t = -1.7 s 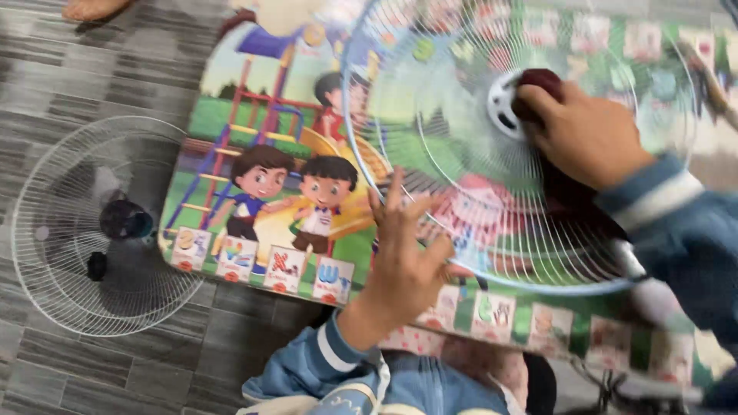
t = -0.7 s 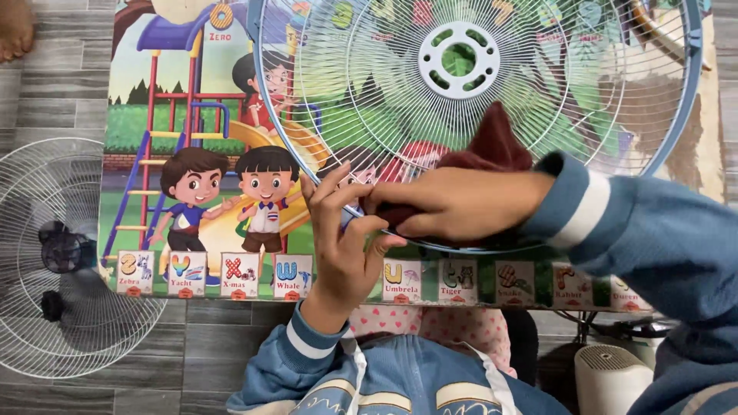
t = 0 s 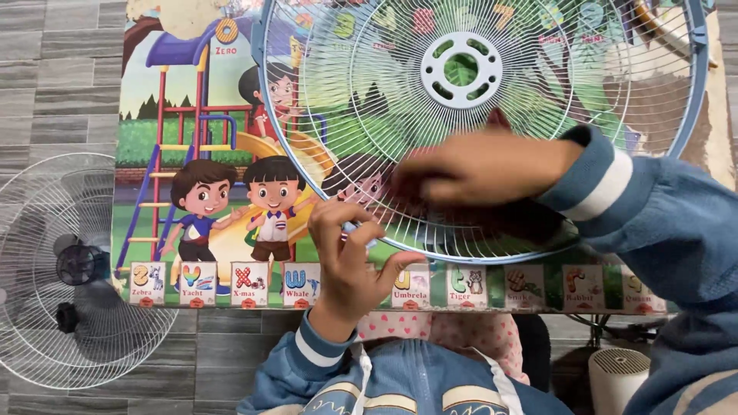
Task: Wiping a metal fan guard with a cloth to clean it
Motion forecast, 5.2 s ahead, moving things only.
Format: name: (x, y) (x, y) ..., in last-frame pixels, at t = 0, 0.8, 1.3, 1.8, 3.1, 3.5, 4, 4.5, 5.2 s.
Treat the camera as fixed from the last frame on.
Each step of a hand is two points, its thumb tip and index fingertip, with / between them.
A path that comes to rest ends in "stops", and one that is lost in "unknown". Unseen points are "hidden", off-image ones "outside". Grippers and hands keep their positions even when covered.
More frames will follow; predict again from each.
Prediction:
maroon cloth: (484, 207) (471, 157) (515, 133) (523, 111) (534, 80) (447, 215) (444, 181) (457, 171) (509, 102)
left hand: (425, 256)/(383, 234) (438, 260)/(358, 209) (405, 244)/(354, 228) (488, 273)/(460, 218) (480, 284)/(408, 245) (477, 288)/(404, 246) (475, 287)/(401, 255) (475, 277)/(404, 250) (483, 289)/(428, 256)
right hand: (428, 197)/(400, 177) (431, 136)/(412, 111) (433, 211)/(405, 178) (428, 149)/(410, 126) (431, 124)/(420, 95) (383, 250)/(369, 238) (359, 235)/(330, 219) (361, 241)/(335, 218) (453, 85)/(458, 50)

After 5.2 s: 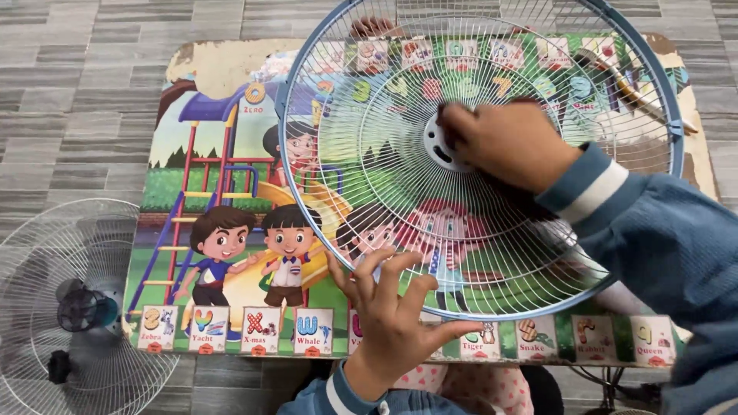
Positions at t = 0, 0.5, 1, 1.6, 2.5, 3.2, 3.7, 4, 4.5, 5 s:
maroon cloth: (502, 156) (497, 190) (520, 159) (524, 142) (514, 179) (547, 151) (536, 154) (516, 212) (497, 199) (472, 233)
left hand: (487, 324)/(434, 292) (482, 319)/(432, 284) (483, 319)/(432, 281) (483, 329)/(430, 285) (480, 324)/(431, 280) (475, 319)/(437, 311) (474, 319)/(436, 312) (474, 324)/(428, 282) (474, 323)/(415, 286) (474, 329)/(407, 293)
right hand: (451, 140)/(456, 112) (419, 272)/(386, 228) (434, 210)/(419, 177) (450, 159)/(448, 127) (454, 232)/(409, 212) (475, 200)/(449, 184) (471, 207)/(445, 182) (455, 307)/(438, 281) (448, 229)/(420, 205) (404, 290)/(381, 280)

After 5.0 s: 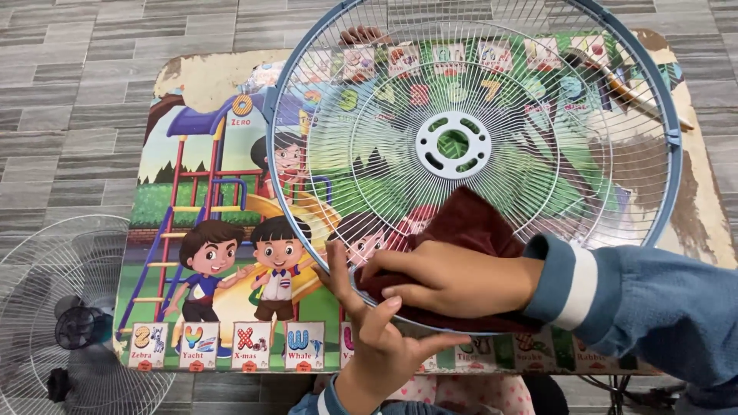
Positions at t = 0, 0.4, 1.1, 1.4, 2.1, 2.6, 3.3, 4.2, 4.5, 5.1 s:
maroon cloth: (461, 236) (499, 161) (450, 235) (460, 206) (533, 173) (489, 172) (499, 187) (507, 190) (519, 169) (513, 154)
left hand: (467, 333)/(397, 299) (471, 327)/(401, 302) (471, 334)/(401, 302) (470, 331)/(401, 300) (470, 330)/(404, 303) (469, 329)/(403, 299) (470, 331)/(406, 298) (468, 330)/(413, 294) stops
right hand: (395, 296)/(371, 286) (437, 153)/(416, 134) (374, 281)/(355, 270) (415, 235)/(404, 204) (446, 219)/(422, 191) (451, 139)/(446, 101) (444, 265)/(406, 232) (460, 239)/(432, 194) (443, 192)/(418, 164) (445, 166)/(430, 116)

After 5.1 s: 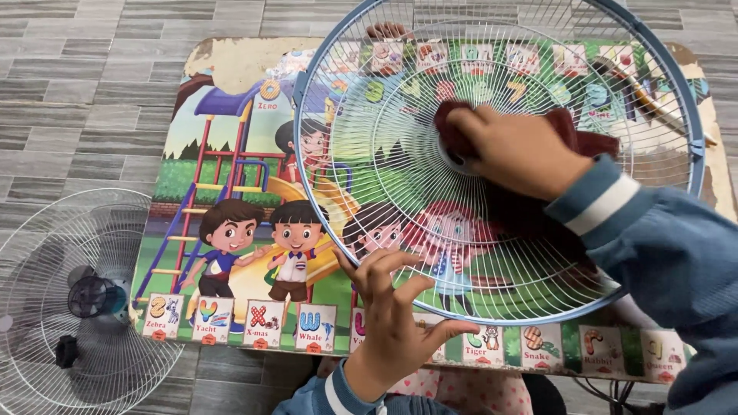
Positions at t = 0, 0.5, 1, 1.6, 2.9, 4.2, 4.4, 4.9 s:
maroon cloth: (536, 156) (537, 190) (528, 192) (551, 189) (525, 188) (519, 217) (518, 199) (572, 253)
left hand: (481, 325)/(431, 285) (484, 323)/(433, 282) (481, 325)/(429, 285) (454, 298)/(439, 302) (453, 320)/(463, 327) (467, 343)/(447, 357) (499, 348)/(448, 331) (447, 339)/(461, 368)
right hand: (466, 162)/(456, 112) (524, 238)/(470, 210) (454, 262)/(416, 208) (461, 238)/(429, 198) (479, 175)/(464, 126) (486, 189)/(455, 141) (446, 209)/(422, 157) (520, 223)/(480, 227)

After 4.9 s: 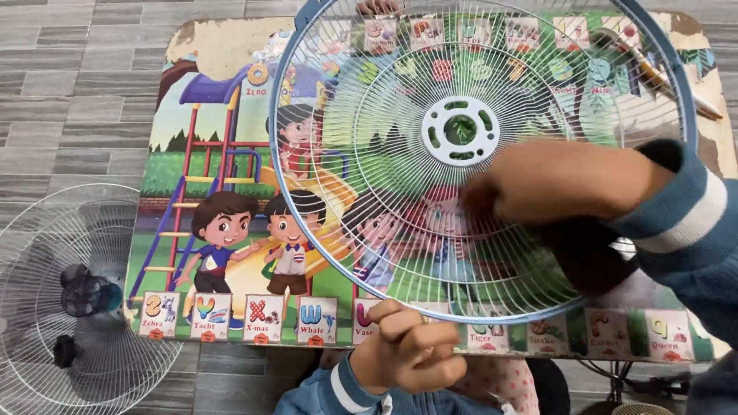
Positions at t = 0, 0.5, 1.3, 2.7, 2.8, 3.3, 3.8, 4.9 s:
maroon cloth: (565, 236) (522, 203) (460, 221) (529, 141) (528, 159) (534, 184) (502, 215) (499, 258)
left hand: (441, 328)/(455, 358) (484, 331)/(447, 336) (424, 281)/(404, 247) (504, 299)/(494, 257) (497, 292)/(484, 252) (479, 300)/(474, 288) (477, 297)/(471, 288) (498, 337)/(440, 318)
right hand: (511, 208)/(471, 213) (439, 275)/(398, 222) (336, 261)/(332, 228) (448, 161)/(428, 127) (442, 194)/(424, 169) (469, 143)/(460, 120) (477, 308)/(431, 293) (507, 259)/(462, 217)

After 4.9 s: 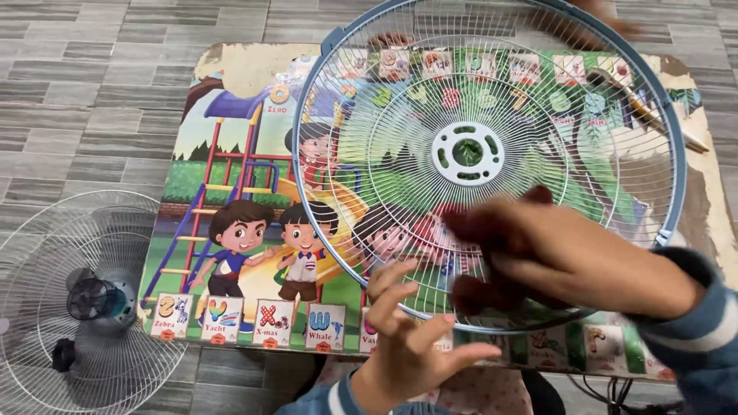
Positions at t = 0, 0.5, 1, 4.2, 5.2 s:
maroon cloth: (502, 265) (455, 210) (446, 208) (438, 190) (438, 190)
left hand: (500, 340)/(446, 317) (443, 235)/(460, 163) (450, 215)/(500, 170) (425, 113)/(443, 142) (447, 98)/(362, 0)
right hand: (509, 266)/(467, 226) (634, 166)/(623, 114) (670, 93)/(680, 85) outside (502, 151)/(636, 22)

